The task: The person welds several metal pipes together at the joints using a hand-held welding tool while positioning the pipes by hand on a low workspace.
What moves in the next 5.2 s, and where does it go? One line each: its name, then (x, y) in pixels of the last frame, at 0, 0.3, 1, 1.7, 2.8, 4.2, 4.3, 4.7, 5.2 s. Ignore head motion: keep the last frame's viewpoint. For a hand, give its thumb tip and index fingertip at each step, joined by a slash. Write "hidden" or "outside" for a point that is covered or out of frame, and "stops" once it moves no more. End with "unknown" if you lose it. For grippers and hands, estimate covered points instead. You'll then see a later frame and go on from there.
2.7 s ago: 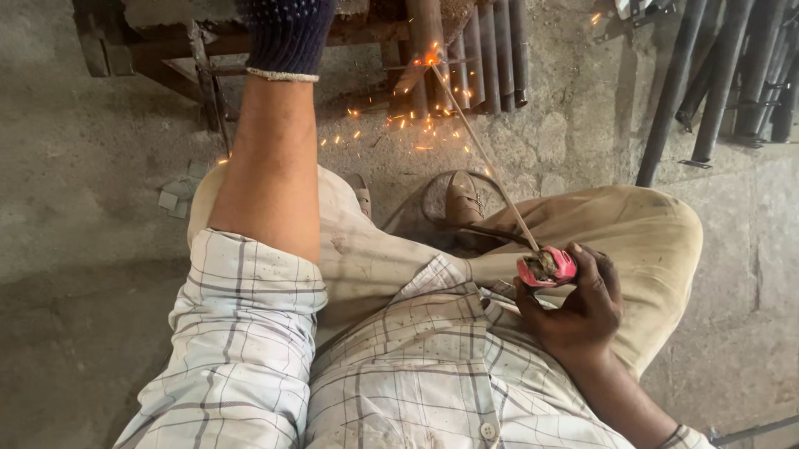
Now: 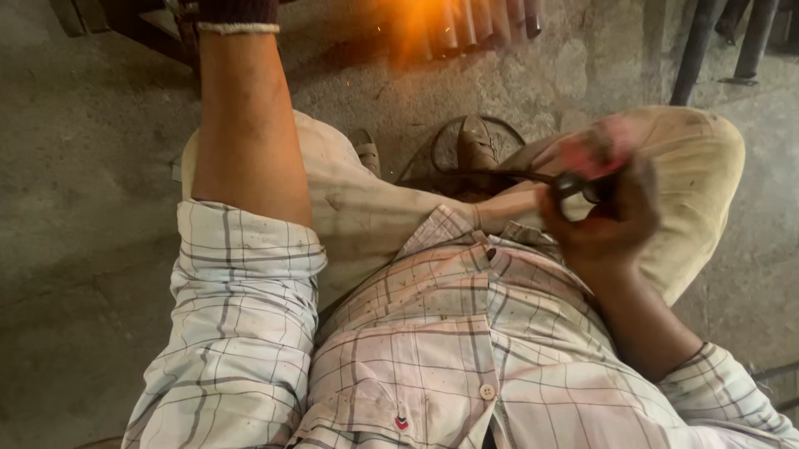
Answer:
red and black welding electrode holder: (589, 168) (743, 66) (676, 98) (667, 93) (635, 116) (670, 145) (673, 147) (677, 141) (676, 147)
right hand: (556, 178)/(605, 137) (786, 48)/(754, 49) (685, 78)/(670, 86) (665, 74)/(659, 81) (641, 94)/(638, 105) (673, 138)/(660, 141) (683, 139)/(668, 141) (688, 136)/(673, 133) (680, 140)/(665, 141)

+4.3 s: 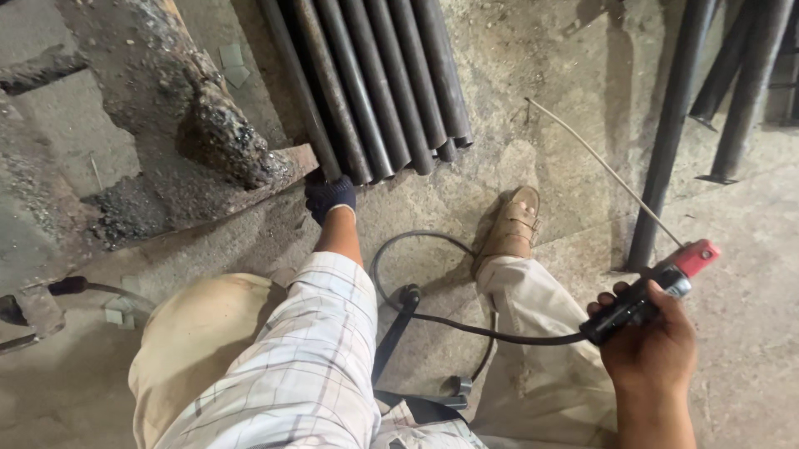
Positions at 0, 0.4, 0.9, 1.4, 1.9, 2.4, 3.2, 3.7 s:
red and black welding electrode holder: (649, 293) (654, 286) (652, 293) (607, 260) (577, 233) (593, 227) stops
dark steel pipe: (330, 81) (330, 81) (339, 79) (295, 26) (219, 264) (186, 31) (50, 72) (190, 186)
left hand: (346, 176)/(319, 187) (349, 162)/(331, 170) (380, 171)/(346, 167) (396, 139)/(388, 137) (313, 327)/(325, 324) (384, 277)/(353, 259) (307, 261)/(282, 235) (254, 253)/(289, 234)
right hand: (659, 289)/(644, 281) (664, 287)/(648, 270) (656, 290)/(642, 277) (597, 252)/(595, 248) (561, 220)/(568, 221) (577, 210)/(581, 216) (572, 220)/(580, 222) (583, 212)/(581, 214)

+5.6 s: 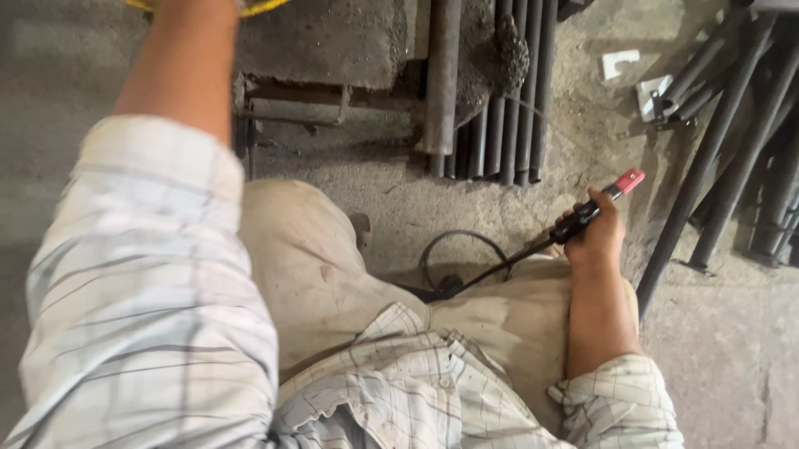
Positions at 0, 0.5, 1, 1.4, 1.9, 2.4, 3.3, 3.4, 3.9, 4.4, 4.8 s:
red and black welding electrode holder: (597, 207) (598, 205) (638, 183) (593, 201) (558, 209) (543, 214) (528, 216) (527, 216) (527, 217) stops
small flat metal bracket: hidden (220, 19) (390, 113) (433, 125) (435, 115) (432, 116) (437, 115) (436, 115) (440, 113) hidden hidden
right hand: (594, 191)/(592, 195) (595, 189)/(592, 194) (608, 182)/(633, 181) (539, 224)/(596, 173) (510, 237)/(559, 191) (501, 239)/(542, 197) (488, 243)/(544, 204) (489, 244)/(543, 207) (489, 245)/(538, 208) (494, 249)/(535, 214) (487, 250)/(530, 210)

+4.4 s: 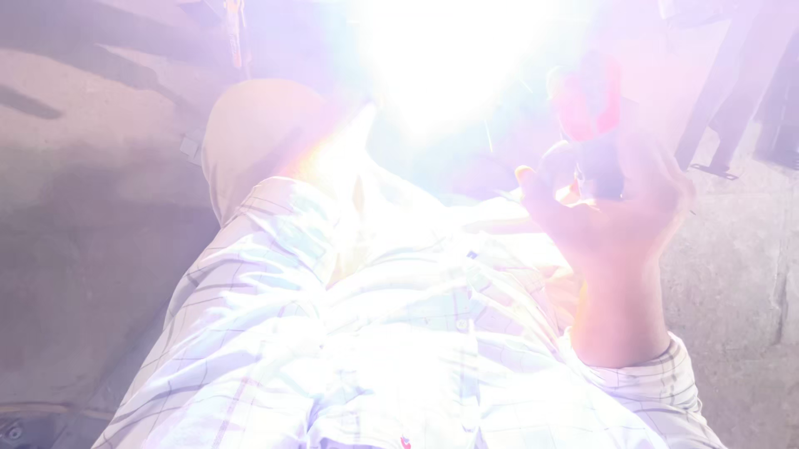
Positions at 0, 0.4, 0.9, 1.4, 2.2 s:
right hand: (533, 168)/(587, 122) (525, 169)/(582, 116) (523, 167)/(589, 104) (524, 162)/(575, 149) (523, 166)/(571, 125)

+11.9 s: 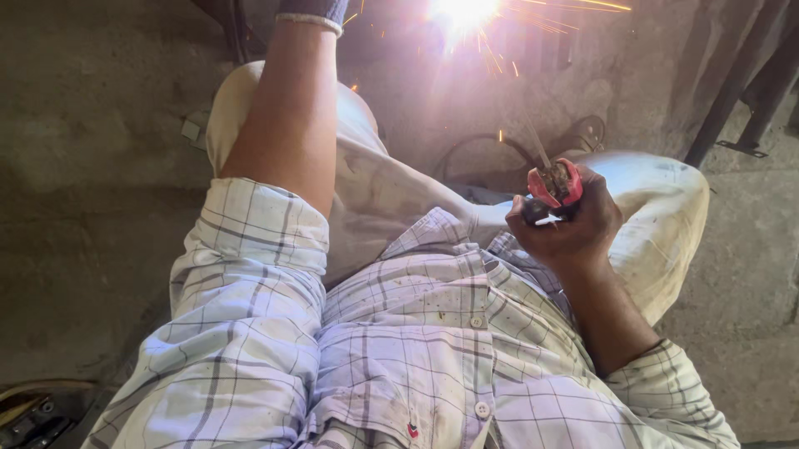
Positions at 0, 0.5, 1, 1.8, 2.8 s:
red and black welding electrode holder: (552, 191) (553, 188) (689, 147) (641, 212) (638, 245)
small flat metal bracket: hidden hidden hidden (378, 16) outside
right hand: (515, 196)/(561, 170) (520, 197)/(564, 170) (720, 123)/(695, 126) (652, 196)/(641, 198) (653, 227)/(634, 232)

